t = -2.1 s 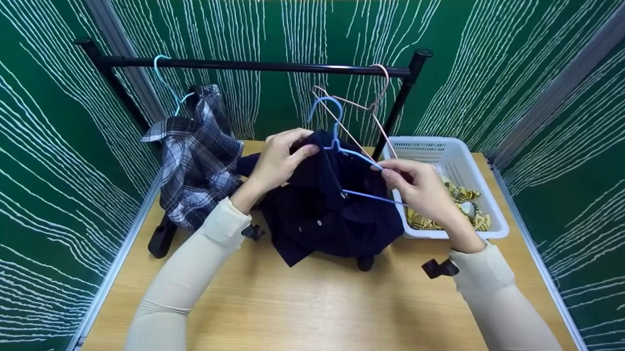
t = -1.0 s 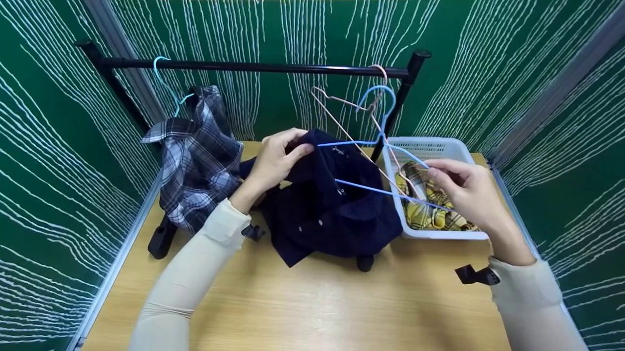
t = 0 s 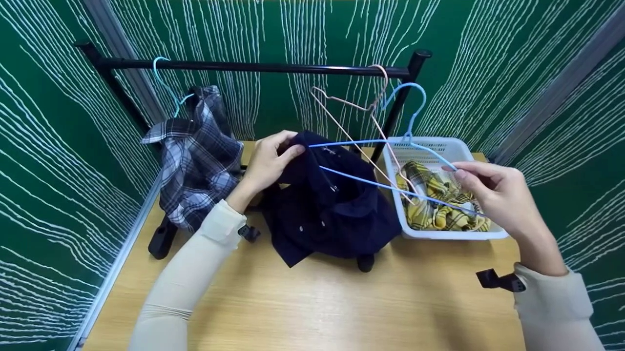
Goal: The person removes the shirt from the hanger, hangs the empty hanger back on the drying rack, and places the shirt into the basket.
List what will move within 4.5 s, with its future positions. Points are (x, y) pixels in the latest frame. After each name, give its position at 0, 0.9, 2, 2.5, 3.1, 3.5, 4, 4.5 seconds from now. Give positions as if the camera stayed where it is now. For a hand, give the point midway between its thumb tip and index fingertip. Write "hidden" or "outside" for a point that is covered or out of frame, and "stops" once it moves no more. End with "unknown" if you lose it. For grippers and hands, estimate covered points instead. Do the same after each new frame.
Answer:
blue wire hanger: (407, 141) (423, 138) (418, 135) (420, 134) (418, 133) (397, 130) (383, 107) (363, 89)
left hand: (316, 142) (313, 155) (304, 138) (283, 64) (261, 67) stops
right hand: (465, 172) (480, 171) (470, 171) (469, 171) (468, 171) (446, 168) (425, 146) (401, 128)

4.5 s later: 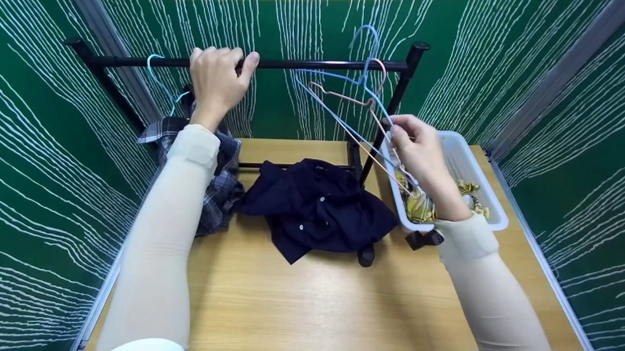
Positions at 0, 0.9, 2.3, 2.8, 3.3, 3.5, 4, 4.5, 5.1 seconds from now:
blue wire hanger: (361, 83) (354, 98) (372, 102) stops
left hand: (259, 63) (260, 62) (259, 62) (260, 61) (261, 59) (260, 58) (257, 90) (279, 156) (294, 188)
right hand: (401, 122) (389, 133) (409, 140) (411, 144) (424, 150) (431, 159) (433, 181) (410, 203) (369, 217)

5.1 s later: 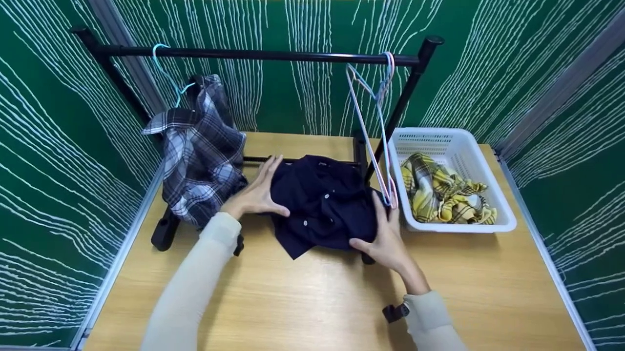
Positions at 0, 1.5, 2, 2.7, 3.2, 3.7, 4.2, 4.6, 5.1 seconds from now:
navy blue shirt: (324, 205) (312, 201) (313, 200) (336, 203) (370, 206) (405, 203) (453, 187) (489, 145) (450, 166)
left hand: (299, 183) (313, 201) (314, 195) (335, 196) (361, 205) (394, 206) (442, 189) (472, 152) (450, 175)
right hand: (374, 215) (344, 207) (349, 201) (371, 200) (403, 207) (439, 206) (493, 184) (527, 139) (488, 165)

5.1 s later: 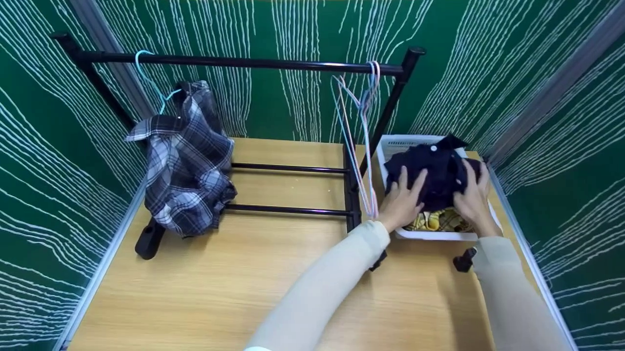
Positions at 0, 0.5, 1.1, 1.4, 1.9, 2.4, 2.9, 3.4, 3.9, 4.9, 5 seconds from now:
navy blue shirt: (436, 174) (432, 174) (424, 178) (424, 178) (423, 178) (423, 179) (423, 179) (423, 179) (428, 179) stops
left hand: (437, 182) (438, 190) (439, 202) (439, 203) (439, 206) (436, 207) (438, 207) (437, 210) (429, 209) (310, 164) (296, 156)
right hand: (473, 172) (449, 181) (447, 192) (448, 194) (449, 196) (446, 196) (447, 195) (449, 197) (448, 192) (434, 207) (430, 209)

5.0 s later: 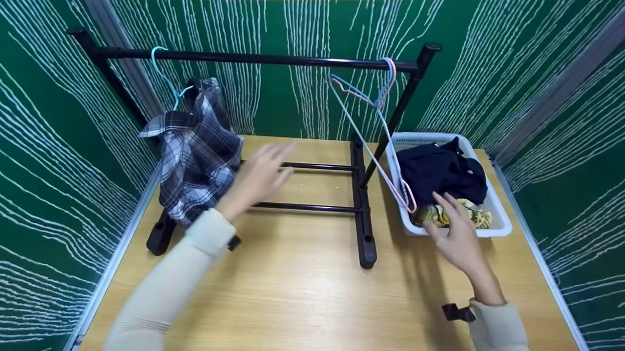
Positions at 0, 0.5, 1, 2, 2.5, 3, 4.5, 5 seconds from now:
gray plaid shirt: (197, 156) (197, 156) (197, 156) (198, 157) (200, 158) (201, 161) (234, 164) (246, 165)
turquoise wire hanger: (178, 98) (178, 98) (178, 98) (177, 96) (176, 96) (171, 95) (207, 100) (230, 100)
left hand: (308, 152) (242, 116) (187, 94) (190, 77) (197, 88) (189, 94) (196, 105) (212, 102)
right hand: (441, 206) (424, 217) (423, 217) (414, 208) (412, 211) (409, 214) (408, 215) (404, 212)

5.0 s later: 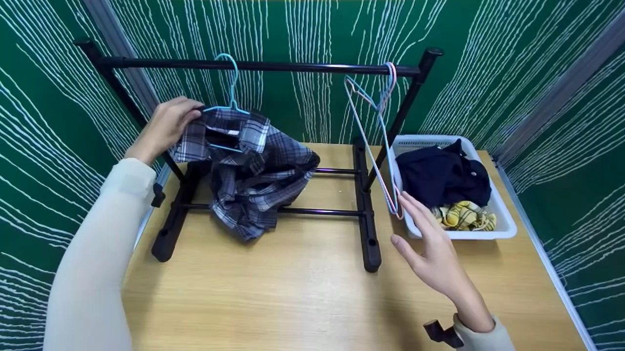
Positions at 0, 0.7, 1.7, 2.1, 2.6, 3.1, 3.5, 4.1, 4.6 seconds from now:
gray plaid shirt: (250, 171) (281, 170) (312, 170) (316, 176) (315, 183) (317, 188) stops
turquoise wire hanger: (233, 106) (260, 103) (294, 99) (306, 112) (316, 126) (319, 138) stops
left hand: (215, 108) (241, 108) (268, 102) (278, 112) (287, 125) (290, 136) (283, 141) (279, 140) (288, 137)
right hand: (408, 215) (413, 211) (415, 179) (385, 144) (360, 145) (361, 157) stops

